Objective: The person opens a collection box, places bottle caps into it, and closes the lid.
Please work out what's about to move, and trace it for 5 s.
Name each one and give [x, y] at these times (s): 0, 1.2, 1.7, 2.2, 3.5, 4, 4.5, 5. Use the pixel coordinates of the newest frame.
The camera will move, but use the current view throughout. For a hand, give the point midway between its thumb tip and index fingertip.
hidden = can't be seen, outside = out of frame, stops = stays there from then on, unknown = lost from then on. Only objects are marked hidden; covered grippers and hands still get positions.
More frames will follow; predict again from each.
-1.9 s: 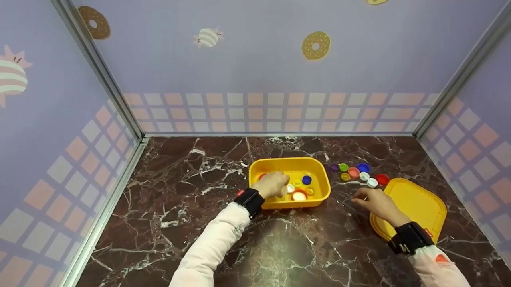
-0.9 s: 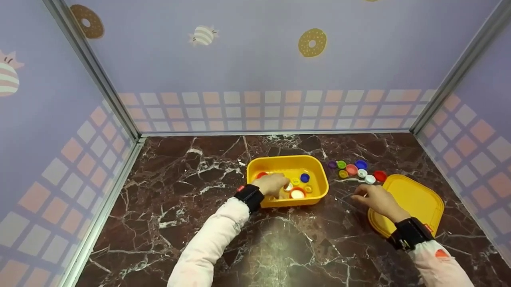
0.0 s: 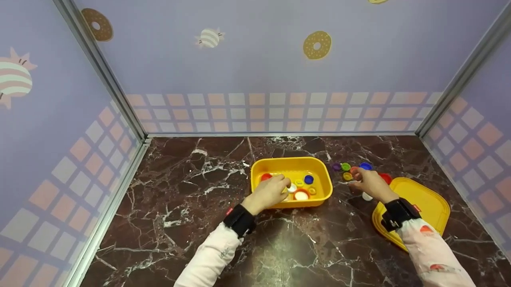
amber bottle cap: [347, 176] hidden hidden [335, 157] [299, 169] [301, 174] stops
left hand: [285, 188] [260, 213] [250, 213] stops
right hand: [347, 177] [340, 176] [340, 177] [328, 156] [295, 170] [300, 162] [318, 154] [334, 157]

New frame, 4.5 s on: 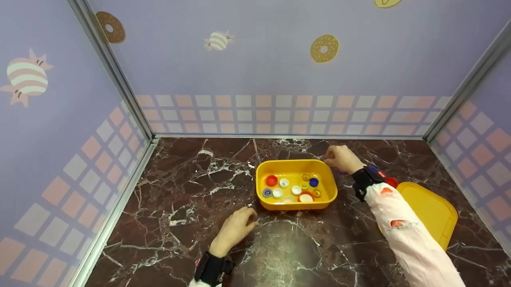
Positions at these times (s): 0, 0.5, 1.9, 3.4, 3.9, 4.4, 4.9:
pink bottle cap: [361, 175] [361, 175] [359, 177] [304, 160] [296, 171] stops
right hand: [323, 156] [340, 160] [356, 173] [299, 158] [291, 170] stops

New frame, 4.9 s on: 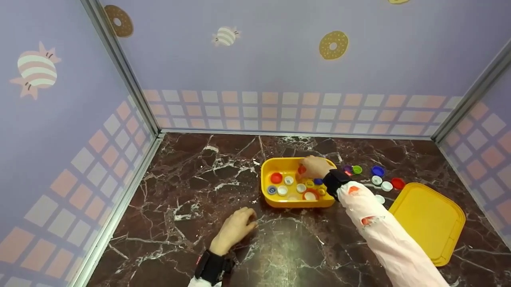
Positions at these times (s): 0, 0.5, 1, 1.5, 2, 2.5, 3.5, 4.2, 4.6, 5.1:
green bottle cap: [357, 170] [357, 170] [357, 170] [357, 170] [357, 170] [356, 171] [358, 163] [321, 156] [299, 162] [290, 178]
right hand: [297, 171] [296, 170] [318, 154] [350, 156] [353, 165] [351, 169] [354, 164] [315, 155] [292, 165] [286, 180]

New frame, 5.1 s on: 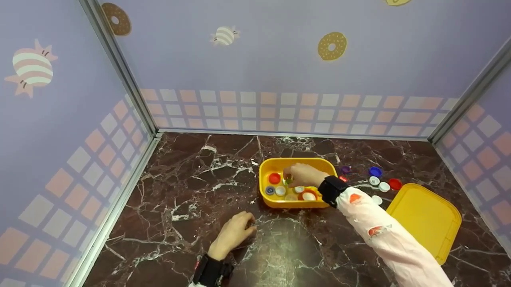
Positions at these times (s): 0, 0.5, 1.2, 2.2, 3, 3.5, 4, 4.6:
green bottle cap: [288, 179] [288, 184] [289, 190] stops
red bottle cap: [394, 184] [394, 184] [394, 184] [394, 184] [392, 181] [392, 181] [393, 174] [361, 149]
right hand: [285, 181] [284, 187] [289, 172] [380, 162] [388, 179] [387, 180] [387, 173] [353, 148]

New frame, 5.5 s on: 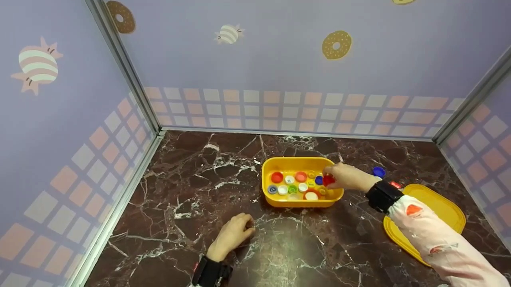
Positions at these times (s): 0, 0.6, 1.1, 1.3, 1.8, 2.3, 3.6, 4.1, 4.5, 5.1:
red bottle cap: [328, 179] [320, 180] [321, 187] stops
large blue bottle cap: [378, 171] [378, 171] [378, 171] [378, 171] [378, 171] [378, 171] [374, 171] [376, 169] [363, 154] [328, 152]
right hand: [322, 180] [315, 180] [320, 169] [326, 163] [349, 157] [370, 163] [369, 169] [369, 166] [354, 151] [319, 151]

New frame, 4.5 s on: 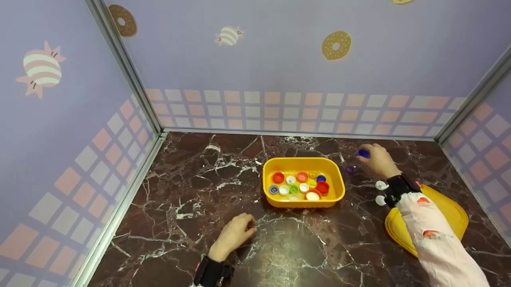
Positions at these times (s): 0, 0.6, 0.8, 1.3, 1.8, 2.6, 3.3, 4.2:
large blue bottle cap: [364, 154] [329, 152] [320, 158] [308, 176] [306, 178] stops
right hand: [355, 151] [320, 151] [312, 157] [301, 176] [300, 176] [314, 154] [345, 152] [343, 164]

